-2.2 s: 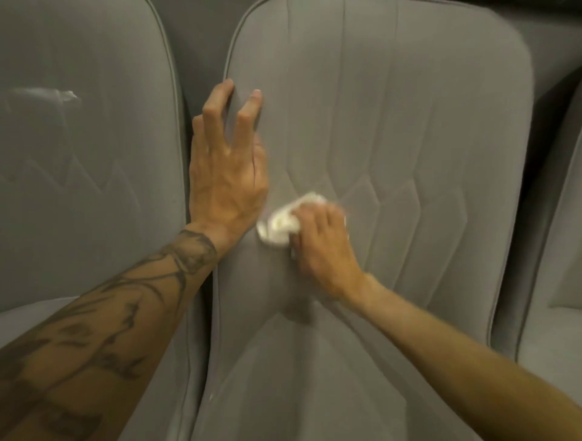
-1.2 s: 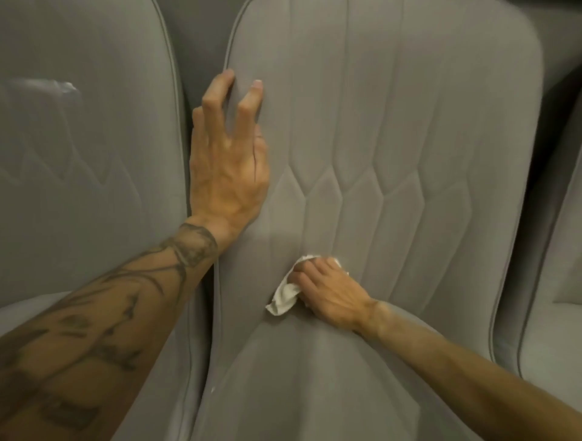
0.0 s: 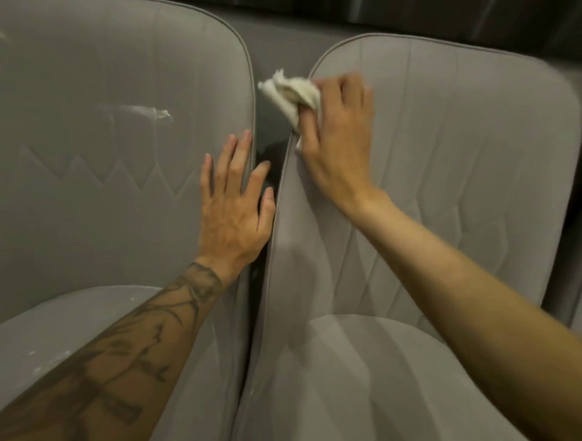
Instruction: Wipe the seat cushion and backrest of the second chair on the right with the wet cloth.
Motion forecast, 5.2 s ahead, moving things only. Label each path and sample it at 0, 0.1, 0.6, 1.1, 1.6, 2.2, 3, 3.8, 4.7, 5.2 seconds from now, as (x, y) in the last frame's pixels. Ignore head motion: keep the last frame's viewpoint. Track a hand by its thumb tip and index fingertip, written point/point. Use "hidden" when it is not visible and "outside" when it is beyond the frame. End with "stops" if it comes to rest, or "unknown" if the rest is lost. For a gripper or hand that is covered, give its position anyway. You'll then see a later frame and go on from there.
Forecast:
white wet cloth: (296, 98) (274, 178) (277, 237) (287, 241) (286, 182) (289, 155) (254, 383) outside (375, 355) outside
left hand: (265, 190)/(261, 160) (264, 188)/(258, 157) (261, 190)/(261, 172) (258, 191)/(258, 151) (237, 269)/(224, 228) (238, 274)/(225, 240) (231, 302)/(224, 262) (194, 414)/(197, 405) (204, 410)/(200, 406) (185, 418)/(198, 400)
right hand: (306, 112)/(311, 98) (286, 187)/(287, 170) (286, 243)/(287, 229) (295, 246)/(293, 233) (298, 191)/(303, 176) (302, 167)/(306, 153) (264, 377)/(267, 372) outside/(249, 427) (384, 365)/(384, 352) outside

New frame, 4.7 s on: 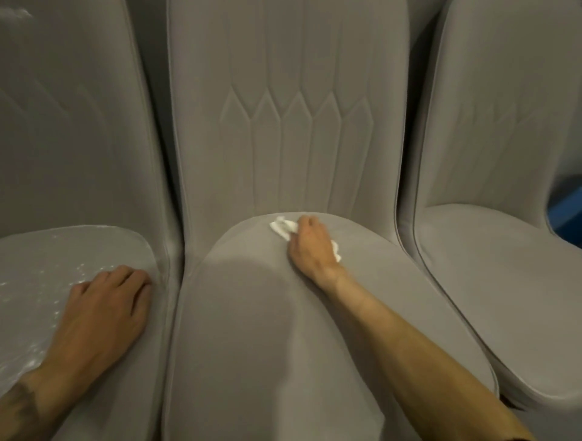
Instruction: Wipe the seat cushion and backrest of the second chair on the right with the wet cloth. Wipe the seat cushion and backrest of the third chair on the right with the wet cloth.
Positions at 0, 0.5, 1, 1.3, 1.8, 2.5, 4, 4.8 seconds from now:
white wet cloth: (293, 232) (169, 321) (152, 388) (139, 352) (120, 274) (60, 263) (98, 255) (110, 244)
left hand: (147, 289)/(144, 294) (130, 299)/(141, 289) (119, 308)/(136, 290) (78, 327)/(103, 303) outside outside outside outside
right hand: (300, 236)/(300, 229) (184, 321)/(184, 308) (165, 393)/(164, 372) (145, 357)/(158, 349) (119, 284)/(144, 272) (69, 262)/(83, 258) (100, 257)/(117, 254) (111, 249)/(130, 243)

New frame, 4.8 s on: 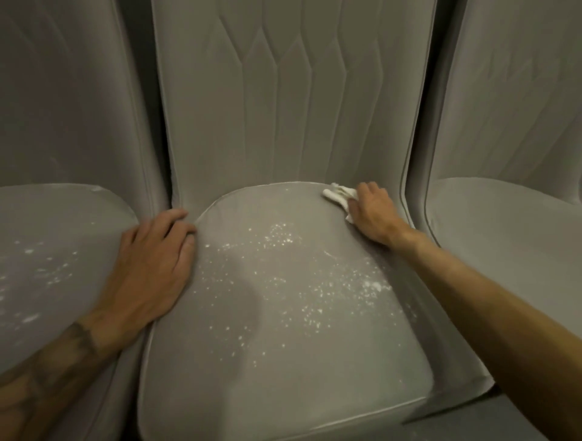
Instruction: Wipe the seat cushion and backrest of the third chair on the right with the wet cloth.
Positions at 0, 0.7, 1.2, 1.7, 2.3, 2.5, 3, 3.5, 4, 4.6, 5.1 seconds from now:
white wet cloth: (343, 198) (261, 220) (251, 220) (269, 209) (321, 242) (372, 218) (341, 238) (336, 261) (402, 241) (342, 289) (354, 279)
left hand: (189, 239)/(194, 237) (190, 241)/(191, 235) (177, 237)/(187, 228) (178, 239)/(186, 228) (181, 241)/(186, 229) (182, 241)/(187, 229) (182, 242)/(187, 227) (182, 240)/(187, 227) (177, 239)/(185, 222) (184, 237)/(195, 228) (180, 267)/(184, 246)
right hand: (351, 202)/(359, 198) (273, 219)/(275, 213) (261, 218)/(262, 213) (278, 208)/(282, 202) (332, 242)/(333, 237) (384, 219)/(392, 220) (351, 244)/(357, 237) (349, 262)/(349, 256) (410, 243)/(413, 245) (358, 303)/(362, 303) (372, 285)/(378, 287)

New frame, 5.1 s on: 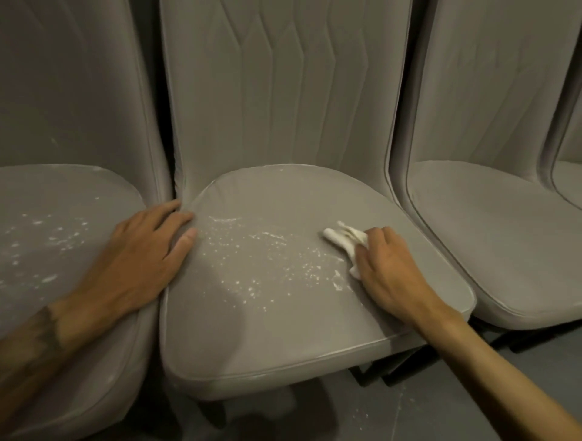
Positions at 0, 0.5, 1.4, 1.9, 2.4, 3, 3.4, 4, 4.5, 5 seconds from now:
white wet cloth: (346, 241) (353, 241) (325, 215) (290, 223) (269, 230) (271, 182) (236, 191) (195, 231) (194, 255) (203, 247)
left hand: (189, 231)/(189, 217) (192, 237)/(191, 221) (192, 237)/(189, 222) (192, 233)/(191, 220) (191, 232)/(191, 220) (191, 233)/(192, 219) (184, 230)/(188, 218) (167, 240)/(168, 227) (168, 245)/(166, 216) (168, 246)/(170, 217)
right hand: (363, 245)/(368, 246) (365, 243)/(372, 241) (339, 218)/(347, 213) (304, 221)/(310, 221) (284, 225)/(288, 225) (284, 179)/(290, 180) (248, 185)/(254, 188) (206, 221)/(208, 220) (198, 246)/(198, 246) (214, 233)/(212, 233)

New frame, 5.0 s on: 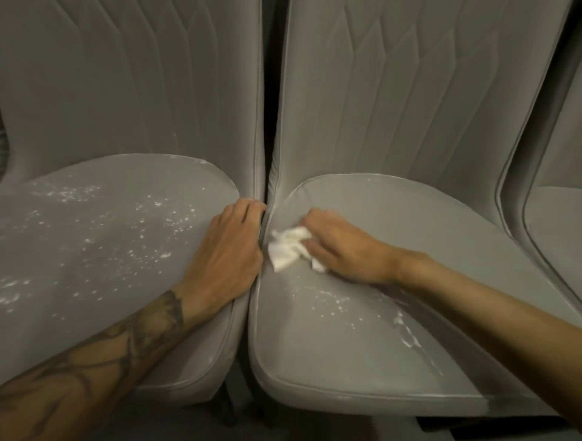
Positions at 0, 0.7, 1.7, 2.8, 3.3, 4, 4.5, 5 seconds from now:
white wet cloth: (292, 248) (322, 272) (402, 256) (349, 336) (336, 280) (265, 298) (256, 301) (255, 274)
left hand: (259, 242)/(263, 215) (257, 229)/(265, 215) (258, 232)/(262, 218) (260, 229)/(264, 217) (255, 229)/(263, 220) (227, 244)/(230, 234) (219, 252)/(228, 235) (223, 255)/(227, 237)
right hand: (304, 237)/(301, 236) (334, 262)/(328, 259) (423, 252)/(424, 252) (379, 349)/(373, 341) (357, 273)/(360, 271) (279, 285)/(275, 280) (268, 286)/(265, 283) (268, 267)/(267, 262)

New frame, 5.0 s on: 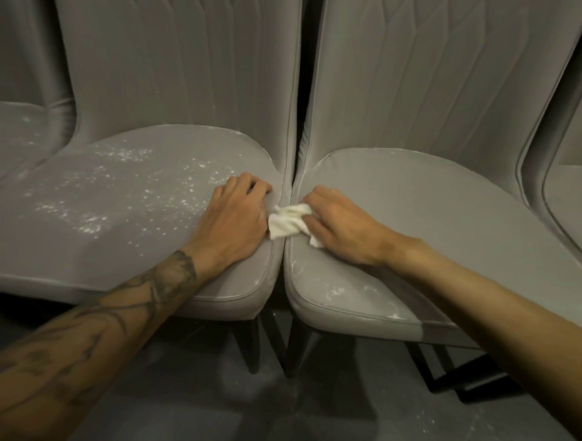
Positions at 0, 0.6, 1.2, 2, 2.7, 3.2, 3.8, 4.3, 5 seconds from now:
white wet cloth: (291, 222) (292, 287) (325, 315) (309, 307) (332, 295) (343, 302) (449, 318) (536, 306) (270, 285)
left hand: (263, 205)/(264, 194) (256, 202)/(264, 191) (259, 202)/(264, 192) (263, 202)/(267, 190) (261, 201)/(266, 190) (262, 201)/(267, 192) (262, 199)/(262, 191) (255, 205)/(251, 190) (263, 201)/(265, 190)
right hand: (303, 215)/(301, 214) (304, 275)/(296, 272) (340, 306)/(335, 301) (332, 310)/(328, 297) (349, 290)/(351, 284) (360, 289)/(366, 288) (468, 309)/(468, 308) (563, 305)/(573, 319) (286, 279)/(286, 281)

